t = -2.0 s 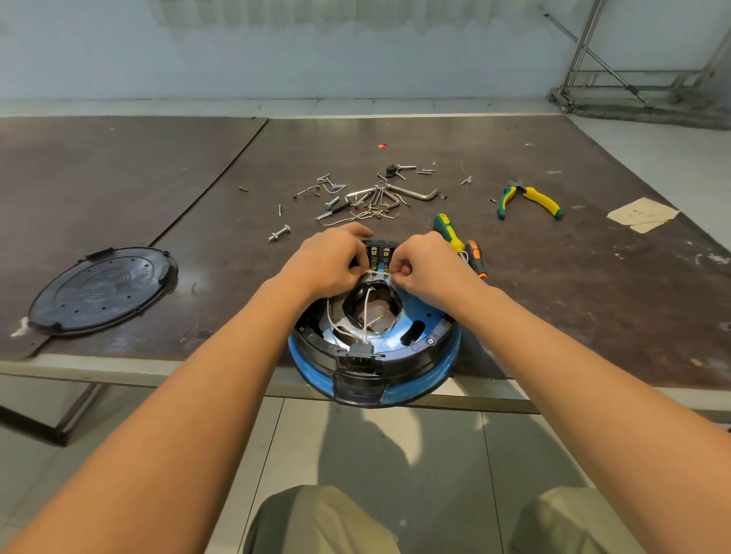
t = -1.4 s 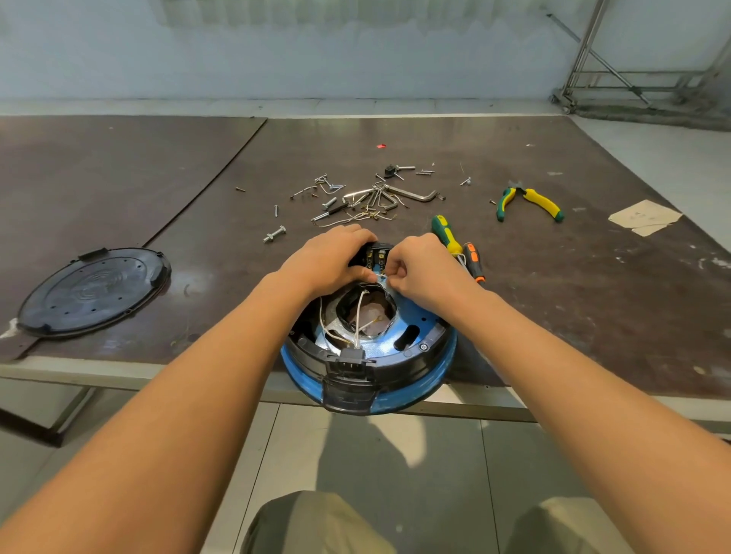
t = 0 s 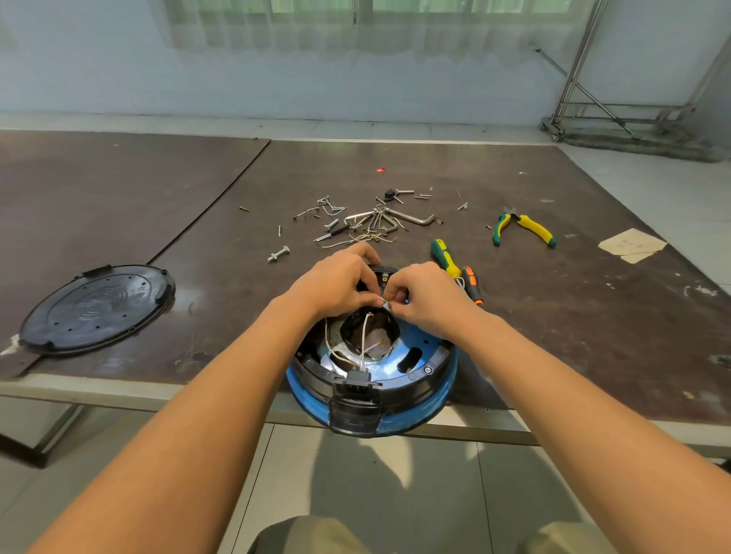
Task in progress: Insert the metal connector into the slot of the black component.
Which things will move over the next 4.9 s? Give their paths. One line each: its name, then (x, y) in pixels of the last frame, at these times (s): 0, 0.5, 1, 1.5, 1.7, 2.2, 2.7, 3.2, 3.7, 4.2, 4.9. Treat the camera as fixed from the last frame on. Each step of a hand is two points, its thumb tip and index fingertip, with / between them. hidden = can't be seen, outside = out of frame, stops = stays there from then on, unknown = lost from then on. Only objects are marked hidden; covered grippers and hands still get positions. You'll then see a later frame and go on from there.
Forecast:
left hand: (380, 304)/(380, 300) (377, 305)/(378, 303) (377, 303)/(381, 303) (375, 301)/(380, 303) (377, 302)/(379, 303) (390, 305)/(391, 267) (393, 303)/(391, 267) (393, 301)/(390, 268) (376, 297)/(386, 267) (391, 305)/(396, 268) (391, 300)/(389, 298)
right hand: (386, 303)/(384, 301) (387, 300)/(390, 295) (389, 301)/(391, 301) (392, 299)/(391, 301) (393, 298)/(391, 300) (391, 299)/(392, 296) (388, 300)/(392, 287) (387, 299)/(392, 271) (393, 299)/(392, 274) (391, 303)/(390, 271) (394, 306)/(406, 291)

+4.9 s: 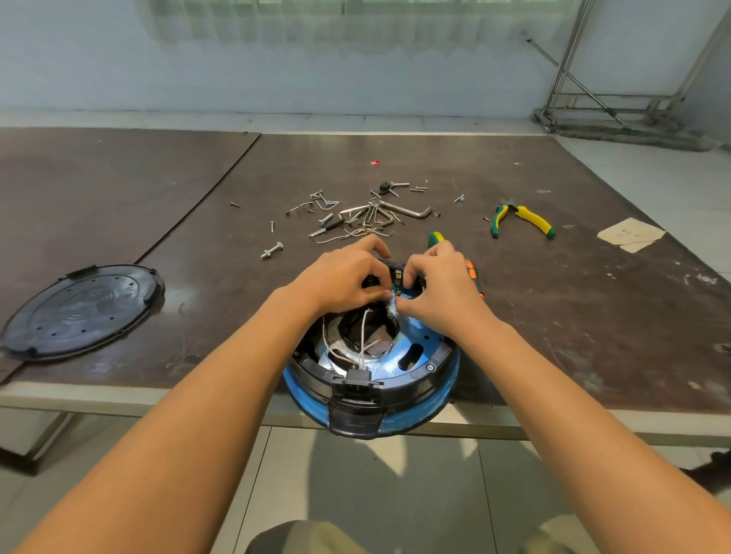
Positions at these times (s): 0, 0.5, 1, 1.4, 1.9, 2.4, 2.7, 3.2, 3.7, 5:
round blue and black appliance base: (371, 356) (371, 357) (371, 357) (371, 357) (369, 355) (370, 352) (371, 351) (373, 351) (397, 343) (393, 307)
white wire with metal connectors: (389, 291) (378, 293) (382, 293) (383, 293) (382, 291) (385, 291) (385, 292) hidden hidden (356, 302)
left hand: (390, 295)/(388, 293) (396, 298)/(395, 294) (393, 296)/(399, 298) (390, 296)/(399, 294) (385, 299)/(392, 243) (385, 294)/(391, 249) (386, 292)/(392, 254) (387, 292)/(391, 255) (406, 280)/(411, 245) (345, 241)/(342, 237)
right hand: (394, 301)/(405, 286) (407, 294)/(400, 292) (405, 296)/(397, 291) (407, 294)/(398, 287) (396, 299)/(408, 263) (388, 291)/(394, 261) (388, 289)/(393, 261) (384, 290)/(391, 260) (404, 280)/(413, 257) (406, 256)/(408, 233)

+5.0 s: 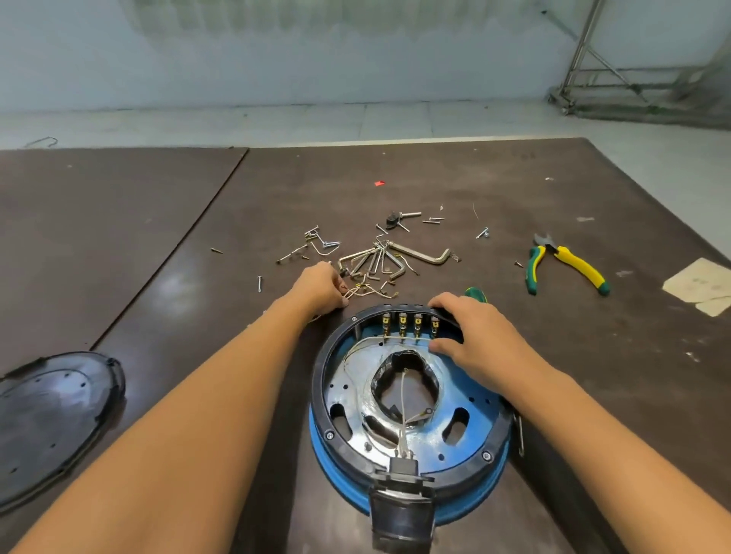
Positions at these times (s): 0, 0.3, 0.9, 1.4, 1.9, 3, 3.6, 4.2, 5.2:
round blue and black appliance base: (410, 414) (410, 414) (428, 461) (444, 495) (445, 482) (442, 488) (442, 486) (450, 511) (450, 511)
white wire with metal connectors: hidden hidden hidden hidden hidden (340, 347) (347, 340) (401, 345) (436, 359)
white wire with brass connectors: (347, 292) (334, 288) (341, 323) (328, 344) (306, 359) stops
left hand: (347, 304)/(342, 297) (333, 295)/(333, 294) (327, 302)/(337, 312) (343, 344)/(338, 346) (359, 311)/(368, 301) (316, 320)/(319, 301) (327, 328)/(325, 323) (386, 350)/(404, 335) (441, 400)/(441, 347)
right hand: (424, 341)/(426, 308) (426, 344)/(424, 309) (436, 370)/(431, 329) (449, 391)/(445, 344) (447, 384)/(439, 343) (446, 383)/(440, 342) (445, 383)/(439, 342) (467, 327)/(451, 312) (431, 376)/(415, 368)

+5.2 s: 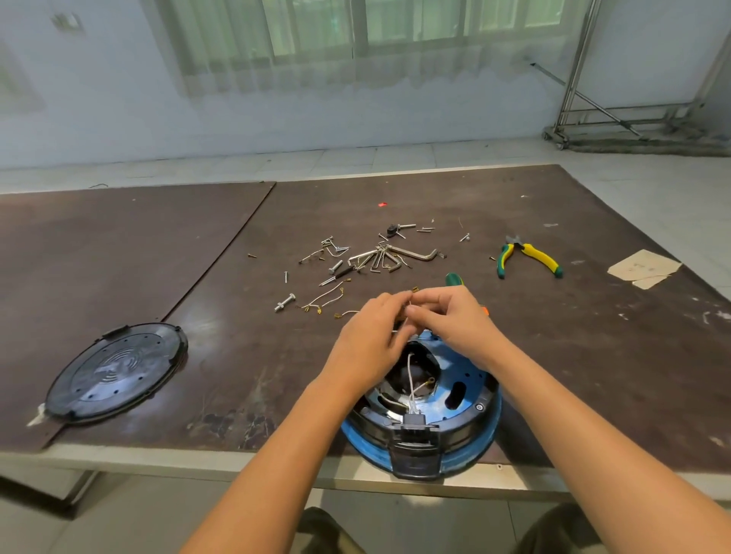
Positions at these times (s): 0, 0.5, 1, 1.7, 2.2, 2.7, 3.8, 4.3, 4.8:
white wire with metal connectors: (410, 298) (404, 310) (403, 315) (398, 332) (393, 335) (393, 337) (390, 332) (392, 332) (405, 331)
left hand: (414, 325)/(414, 290) (388, 312)/(404, 308) (396, 312)/(397, 300) (388, 329)/(387, 333) (390, 330)/(390, 331) (393, 327)/(390, 329) (391, 326)/(382, 328) (388, 322)/(379, 324) (400, 331)/(399, 321)
right hand: (408, 310)/(397, 306) (412, 306)/(410, 302) (413, 304)/(407, 309) (415, 313)/(409, 299) (387, 333)/(393, 296) (387, 331)/(391, 295) (385, 328)/(390, 295) (388, 326)/(389, 295) (405, 335)/(400, 284)

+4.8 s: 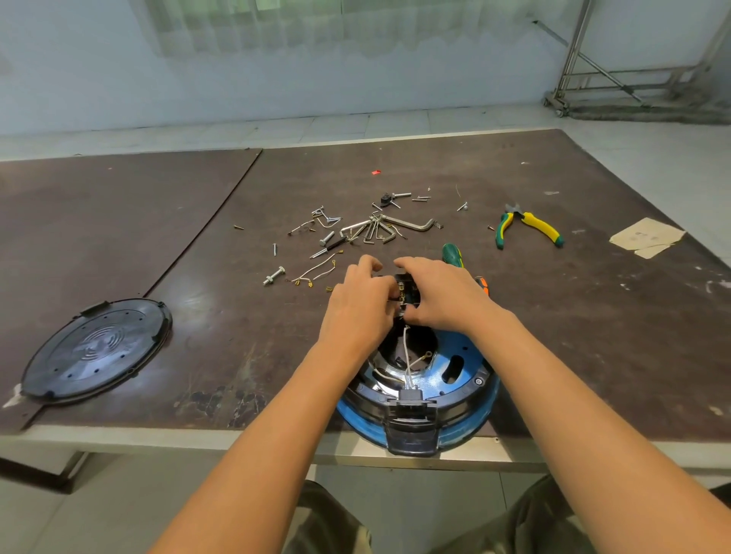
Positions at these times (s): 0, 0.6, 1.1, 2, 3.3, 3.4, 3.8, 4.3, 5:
left hand: (395, 304)/(394, 294) (382, 303)/(395, 303) (380, 303)/(396, 300) (384, 304)/(396, 303) (393, 302)/(396, 303) (392, 301)/(396, 303) (386, 301)/(395, 302) (381, 298)/(387, 261) (385, 300)/(395, 267)
right hand: (400, 308)/(394, 255) (405, 299)/(394, 253) (401, 298)/(393, 267) (400, 297)/(393, 269) stops

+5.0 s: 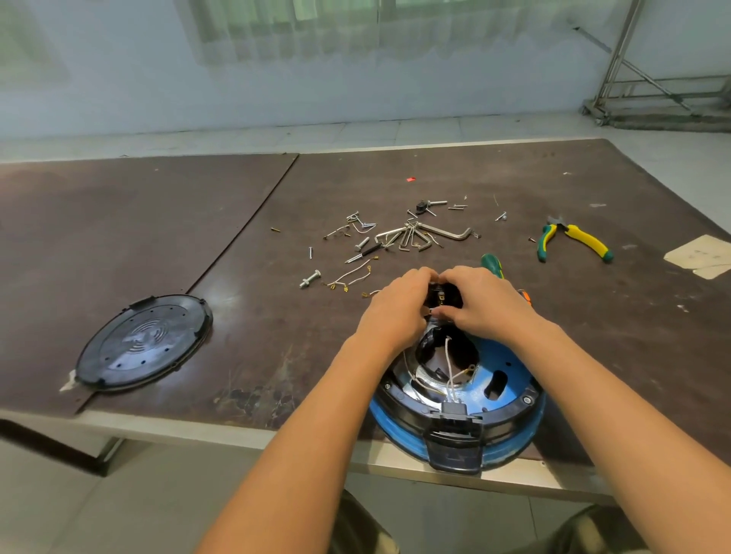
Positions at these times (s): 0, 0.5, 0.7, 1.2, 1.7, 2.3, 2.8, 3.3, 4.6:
white wire with metal connectors: (432, 314) (407, 318) (407, 318) (407, 318) (407, 318) (407, 318) hidden hidden hidden
white wire with brass connectors: (349, 272) (357, 269) (358, 275) (356, 280) (366, 292) (378, 277) (465, 263) (460, 281) (445, 314)
bent white wire with brass connectors: (360, 278) (360, 278) (365, 278) (352, 320) (373, 304) stops
left hand: (425, 309)/(436, 276) (336, 290)/(344, 282) (334, 291)/(341, 287) (338, 298)/(336, 292) (345, 300)/(342, 299) (369, 283)/(378, 280) (462, 278)/(463, 261) (463, 295)/(456, 280) (453, 316)/(452, 314)
right hand: (430, 309)/(433, 283) (425, 299)/(431, 275) (425, 301)/(431, 279) (426, 300)/(431, 279) (426, 299)/(429, 276) (471, 256)/(464, 252) (477, 265)/(467, 263) (473, 282)/(471, 295) (449, 316)/(451, 273)

